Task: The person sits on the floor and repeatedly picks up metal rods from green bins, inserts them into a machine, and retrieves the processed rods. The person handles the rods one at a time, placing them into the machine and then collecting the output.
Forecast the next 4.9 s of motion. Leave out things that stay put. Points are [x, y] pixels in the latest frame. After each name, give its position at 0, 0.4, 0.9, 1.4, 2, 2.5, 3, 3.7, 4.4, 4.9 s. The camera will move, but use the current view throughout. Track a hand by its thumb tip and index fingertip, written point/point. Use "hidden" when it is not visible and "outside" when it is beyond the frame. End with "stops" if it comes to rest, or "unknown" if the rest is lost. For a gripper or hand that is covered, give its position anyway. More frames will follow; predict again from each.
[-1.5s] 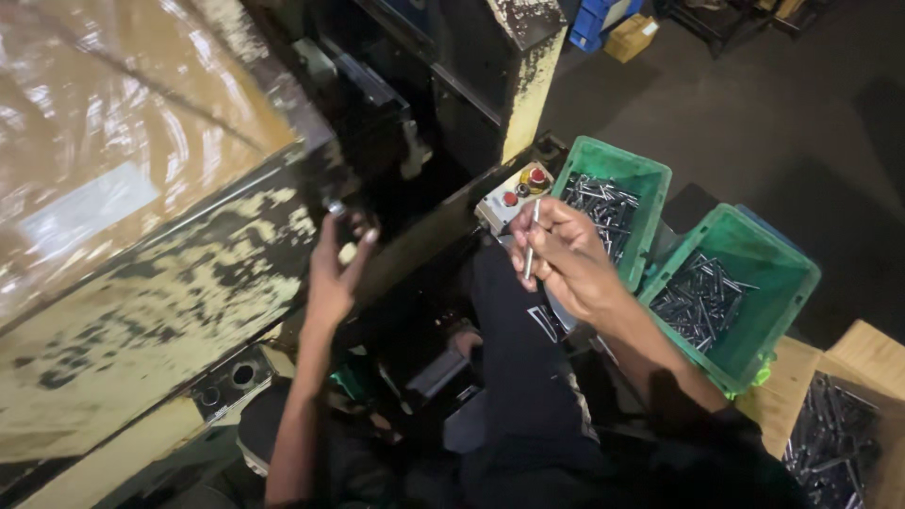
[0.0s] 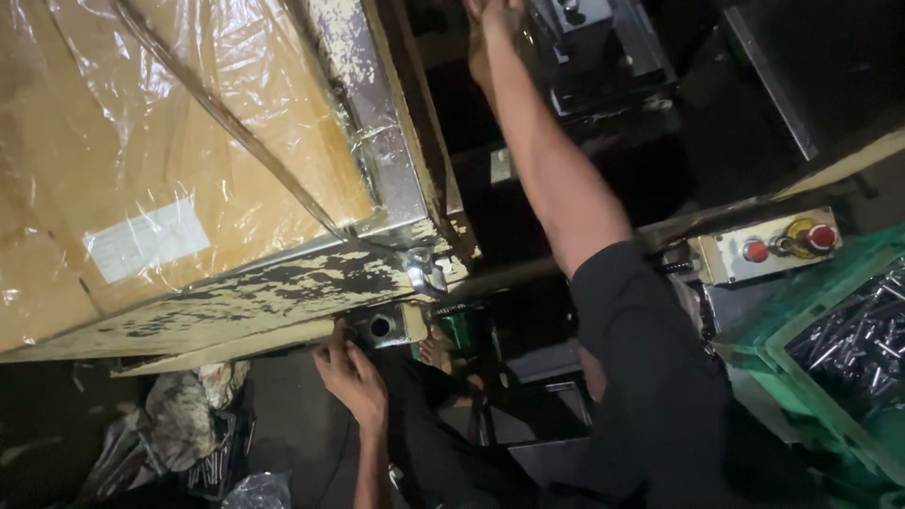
sliding machine door covered with cardboard and plastic: [35, 269] [35, 269] [35, 269] [35, 269] [35, 269] [35, 269] [35, 269] [245, 227] [374, 181] [514, 208]
left hand: [349, 345]/[338, 321] [349, 345]/[341, 320] [358, 344]/[347, 319] [352, 343]/[343, 320] [349, 329]/[337, 336] [356, 332]/[345, 333] [364, 332]/[340, 328] [487, 287]/[391, 286] [627, 285]/[515, 239] [815, 306]/[713, 183]
right hand: outside outside outside [462, 6]/[460, 2] [461, 14]/outside [462, 18]/outside [468, 28]/outside [692, 214]/[688, 202] [749, 236]/[752, 222] outside

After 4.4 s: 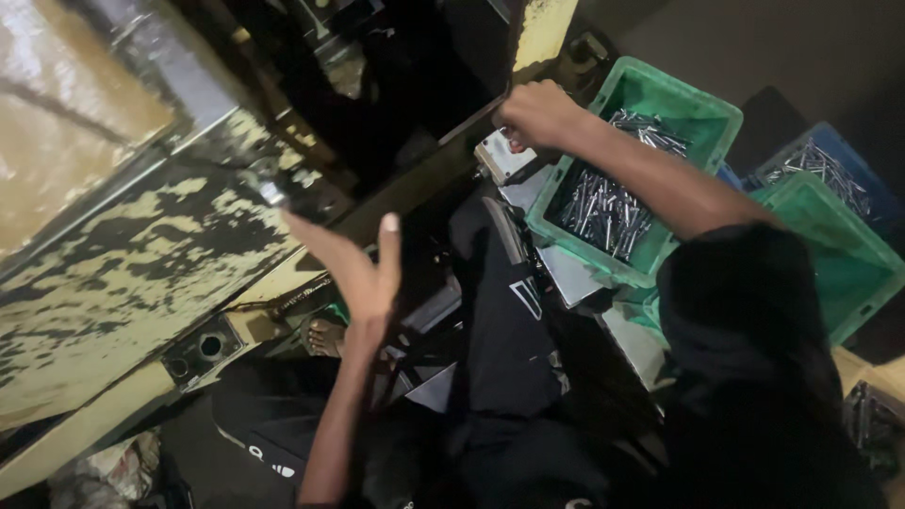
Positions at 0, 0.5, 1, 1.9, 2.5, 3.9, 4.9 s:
sliding machine door covered with cardboard and plastic: [42, 198] [143, 168] [222, 138] [164, 104] stops
metal rod: hidden [680, 195] outside hidden hidden hidden hidden
metal rod: hidden hidden hidden hidden hidden [779, 247] [636, 220]
left hand: [389, 218]/[286, 214] [519, 177]/[421, 107] [531, 175]/[476, 93] [409, 344]/[405, 319] [413, 344]/[405, 318] [419, 349]/[408, 325] [399, 332]/[387, 311]
right hand: [515, 146]/[513, 134] [664, 204]/[673, 195] outside [728, 269]/[734, 232] [752, 264]/[762, 252] [801, 241]/[796, 240] [671, 228]/[675, 213]

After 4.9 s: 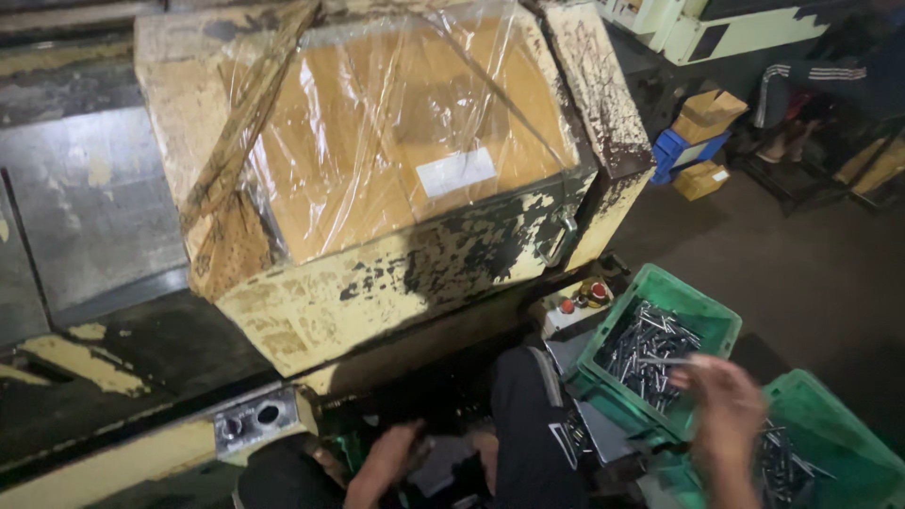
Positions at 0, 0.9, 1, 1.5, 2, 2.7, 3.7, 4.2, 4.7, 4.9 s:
metal rod: [667, 362] [346, 384] [354, 378] [351, 394] [350, 413] [353, 414] [423, 313] [502, 277] [484, 284] [495, 290]
left hand: [432, 441]/[424, 419] [310, 423]/[290, 412] [321, 422]/[300, 413] [329, 433]/[304, 424] [329, 448]/[308, 433] [338, 452]/[320, 436] [380, 378]/[364, 360] [464, 309]/[457, 299] [537, 292]/[530, 269] [572, 291]/[546, 267]
right hand: [697, 371]/[698, 361] [359, 379]/[354, 360] [365, 373]/[359, 354] [363, 380]/[360, 364] [367, 390]/[363, 385] [362, 397]/[361, 377] [416, 328]/[411, 307] [496, 284]/[492, 269] [477, 290]/[478, 274] [485, 299]/[485, 290]

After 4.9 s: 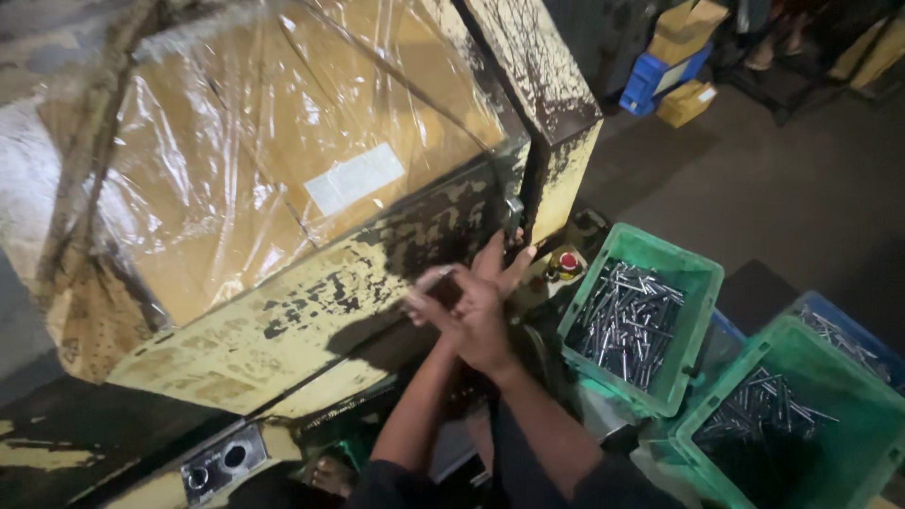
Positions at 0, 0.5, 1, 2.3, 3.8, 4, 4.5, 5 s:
sliding machine door covered with cardboard and plastic: [276, 223] [194, 258] [12, 349] outside stops
metal rod: [428, 287] [545, 350] [503, 386] hidden hidden hidden hidden [239, 153]
left hand: [528, 256]/[499, 233] [485, 275]/[473, 254] [411, 313]/[384, 278] [200, 489]/[175, 481] [184, 491]/[175, 474] [184, 492]/[173, 472] [185, 495]/[170, 474] [185, 481]/[177, 483]
right hand: [418, 299]/[418, 288] [539, 349]/[538, 345] [498, 386]/[498, 382] [263, 171]/[264, 167] [259, 162]/[275, 161] [243, 163]/[260, 161] [230, 157]/[233, 146] [228, 156]/[231, 140]

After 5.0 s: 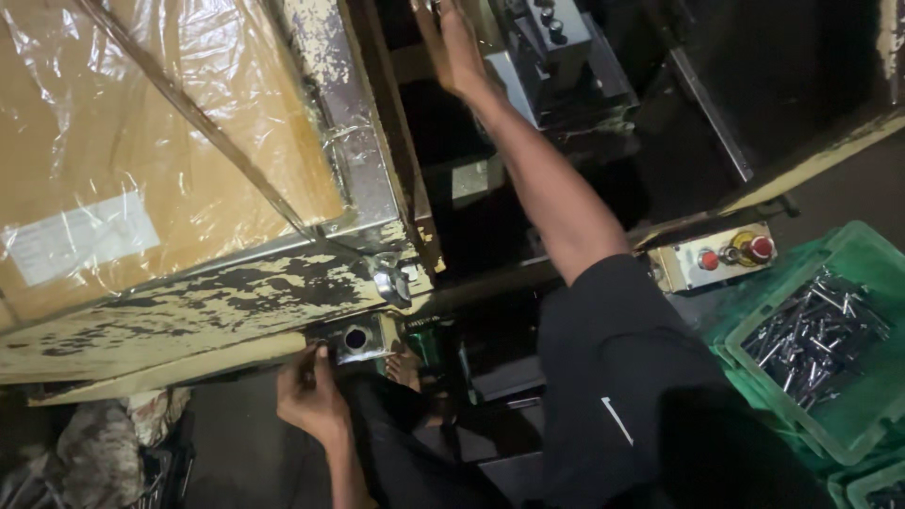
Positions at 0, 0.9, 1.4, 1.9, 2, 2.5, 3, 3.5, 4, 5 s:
sliding machine door covered with cardboard and plastic: [28, 262] [28, 262] [28, 262] [89, 266] [134, 234] [251, 214] [254, 189] [346, 134] [483, 93] [483, 93]
metal rod: hidden hidden hidden hidden hidden hidden hidden [858, 401] outside hidden
metal rod: [431, 7] [433, 3] outside outside outside outside hidden hidden hidden hidden
left hand: [319, 350]/[311, 349] [328, 353]/[313, 345] [350, 331]/[304, 335] [403, 305]/[353, 289] [402, 290]/[342, 283] [437, 277]/[353, 268] [563, 296]/[470, 266] [772, 289]/[688, 210] [732, 342]/[724, 290] [488, 392]/[486, 366]
right hand: [421, 8]/outside [419, 7]/[433, 7] [423, 28]/outside [648, 255]/[649, 228] [698, 258]/[698, 238] [729, 289]/[722, 279] [694, 278]/[687, 261] [855, 409]/[859, 397] outside [865, 449]/[892, 450]

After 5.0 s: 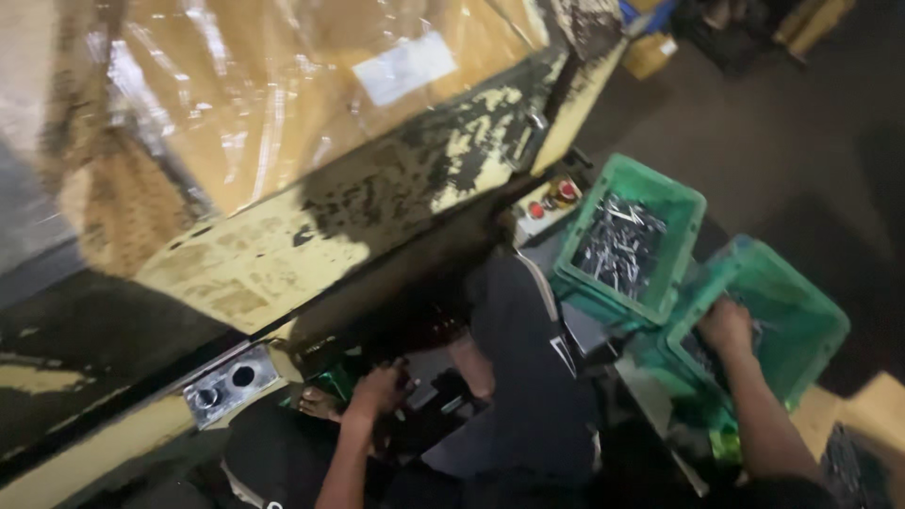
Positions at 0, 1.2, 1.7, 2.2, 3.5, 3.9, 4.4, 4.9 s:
metal rod: hidden hidden hidden hidden [782, 272] [781, 300] [776, 314] [788, 329]
left hand: [412, 387]/[405, 366] [421, 396]/[410, 378] [422, 397]/[409, 377] [421, 396]/[407, 371] [406, 407]/[399, 389] [394, 395]/[396, 392] [399, 405]/[388, 378] [395, 416]/[381, 377]
right hand: [688, 304]/[704, 298] [694, 318]/[710, 303] [739, 297]/[747, 285] [743, 290]/[747, 285] [794, 277]/[817, 248] [797, 302]/[802, 281] [803, 314]/[786, 294] [809, 326]/[790, 312]

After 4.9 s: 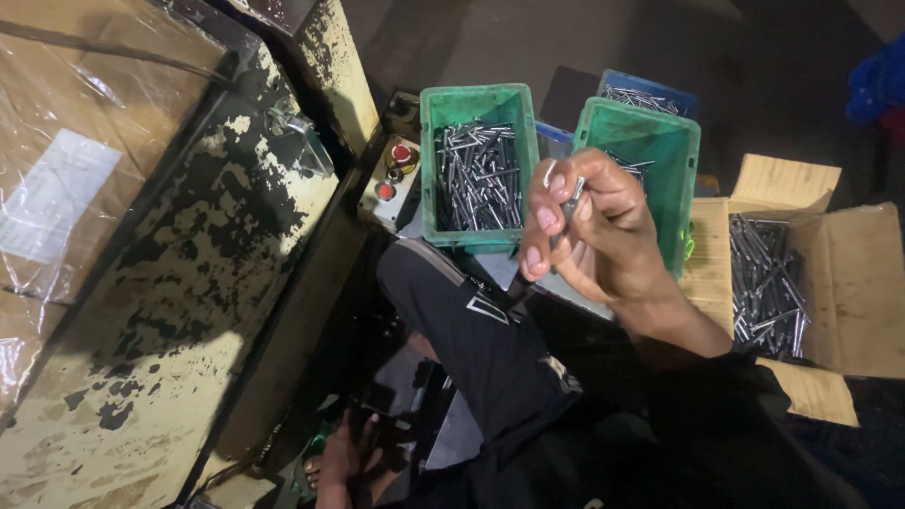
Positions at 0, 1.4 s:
metal rod: [566, 215] [479, 210]
left hand: [381, 429]/[350, 404] [345, 194]/[294, 172]
right hand: [582, 201]/[559, 197] [480, 211]/[479, 196]

